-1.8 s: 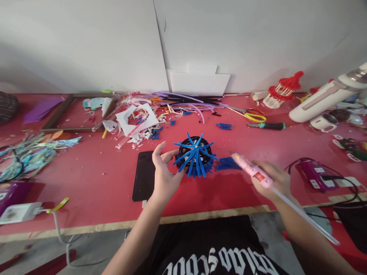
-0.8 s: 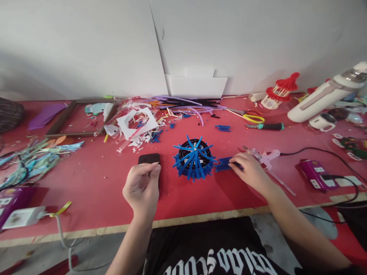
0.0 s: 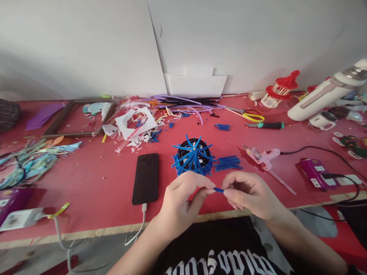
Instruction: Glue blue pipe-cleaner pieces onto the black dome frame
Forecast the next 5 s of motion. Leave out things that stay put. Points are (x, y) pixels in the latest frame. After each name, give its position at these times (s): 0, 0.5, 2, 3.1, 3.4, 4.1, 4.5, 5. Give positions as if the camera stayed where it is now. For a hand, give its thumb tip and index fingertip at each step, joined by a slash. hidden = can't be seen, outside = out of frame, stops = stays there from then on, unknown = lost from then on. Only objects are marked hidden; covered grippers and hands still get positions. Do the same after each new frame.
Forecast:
short blue pipe-cleaner piece: (218, 190) (229, 188) (220, 165) (205, 159) stops
left hand: (210, 188)/(213, 190) (210, 187)/(211, 193) (179, 163)/(189, 163) (194, 160)/(189, 144) (194, 160)/(189, 144) (197, 160)/(187, 144) (198, 156)/(187, 146) (197, 155)/(187, 145)
right hand: (223, 192)/(222, 192) (213, 201)/(216, 194) (227, 182)/(228, 179) (214, 166)/(211, 168) (213, 167)/(210, 168) (212, 168)/(209, 168) (211, 169)/(208, 168) (209, 172)/(208, 168)

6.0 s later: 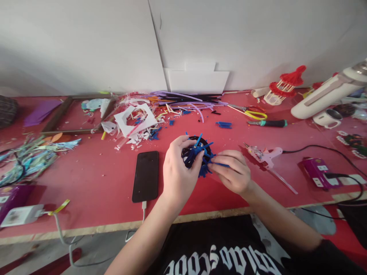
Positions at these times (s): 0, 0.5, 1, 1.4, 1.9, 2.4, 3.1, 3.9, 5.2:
pink hot glue gun: (263, 155) (263, 155) (263, 155) (263, 155) (263, 155) (263, 155) (253, 162) (235, 189) (203, 192)
black dome frame with blue spokes: (196, 156) (196, 156) (195, 156) (195, 158) (197, 160) (188, 159) (191, 158) (194, 167) (195, 165)
left hand: (199, 153)/(190, 139) (196, 156)/(188, 142) (206, 179)/(182, 155) (194, 181)/(180, 152) (206, 179)/(186, 151) (173, 166)/(162, 148) (176, 163)/(165, 146) (177, 183)/(167, 154) (191, 157)/(197, 135)
right hand: (214, 168)/(209, 167) (212, 177)/(211, 165) (219, 158)/(209, 152) (217, 167)/(208, 158) (223, 170)/(219, 154) (278, 156)/(272, 147) (262, 162)/(256, 154) (236, 154)/(235, 153) (233, 167)/(229, 164)

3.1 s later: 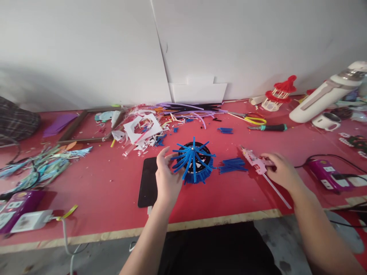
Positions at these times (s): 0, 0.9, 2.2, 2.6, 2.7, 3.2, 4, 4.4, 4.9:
pink hot glue gun: (256, 162) (237, 166) (216, 169) (216, 170) (216, 170) (216, 172) (225, 185) (224, 185) (229, 186)
left hand: (182, 166)/(171, 150) (183, 184)/(174, 153) (196, 158)/(201, 137) (196, 158)/(200, 138) (196, 158)/(201, 138) (195, 158)/(200, 139) (183, 140)/(189, 143) (182, 139)/(192, 139) (179, 134)/(190, 135)
right hand: (268, 166)/(260, 158) (239, 155)/(238, 155) (236, 167)/(233, 164) unknown

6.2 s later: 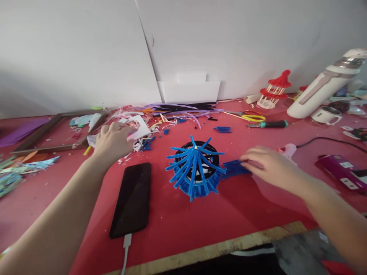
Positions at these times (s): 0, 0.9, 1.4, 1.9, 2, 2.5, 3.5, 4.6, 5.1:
short blue pipe-cleaner piece: hidden (209, 112) (219, 107) (217, 130) (217, 132) (213, 143) (214, 100) (213, 118) (208, 162)
left hand: (135, 137)/(135, 131) (201, 119)/(198, 105) (184, 111)/(189, 112) (182, 127)/(190, 133) (183, 128)/(189, 136) (180, 130)/(190, 143) (185, 153)/(190, 150) (155, 134)/(155, 137) (186, 143)/(189, 141)
right hand: (244, 161)/(241, 161) (217, 115)/(215, 117) (193, 116)/(193, 109) (198, 132)/(202, 141) (199, 137)/(206, 146) (214, 149)/(221, 157) (230, 100)/(232, 96) (230, 122)/(230, 117) (226, 175)/(219, 182)

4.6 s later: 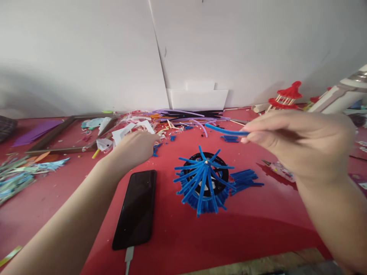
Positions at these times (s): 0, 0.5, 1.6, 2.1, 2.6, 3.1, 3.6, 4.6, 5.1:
short blue pipe-cleaner piece: (227, 131) (219, 175) (218, 181) (219, 183) (218, 182) (218, 183) (218, 183) hidden hidden
left hand: (163, 141)/(163, 144) (196, 154)/(198, 152) (215, 170)/(210, 155) (219, 173)/(212, 156) (214, 169)/(210, 154) (212, 169)/(210, 155) (210, 169)/(212, 156) (209, 193)/(190, 148) (198, 186)/(181, 160)
right hand: (245, 137)/(246, 132) (238, 191)/(231, 199) (226, 194)/(227, 194) (224, 196)/(229, 196) (224, 196)/(227, 195) (229, 199)/(227, 198) (226, 198)/(226, 198) (287, 147)/(275, 138) (297, 161)/(285, 158)

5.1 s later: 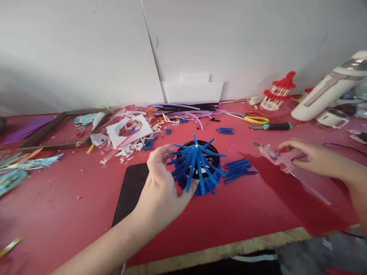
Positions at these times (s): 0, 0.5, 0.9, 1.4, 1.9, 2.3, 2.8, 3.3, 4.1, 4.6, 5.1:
pink hot glue gun: (280, 158) (268, 163) (245, 172) (242, 166) (248, 175) (261, 185) (262, 185) (264, 187) (271, 164) (280, 156) hidden
black dome frame with blue spokes: (197, 167) (191, 158) (196, 164) stops
left hand: (191, 175)/(173, 150) (184, 167)/(161, 152) (185, 170)/(166, 151) (188, 171)/(168, 152) (188, 171)/(168, 151) (187, 172)/(169, 150) (187, 173)/(168, 150) (188, 172)/(169, 150) (188, 172)/(170, 151) (185, 180)/(164, 152) (202, 115)/(202, 111)

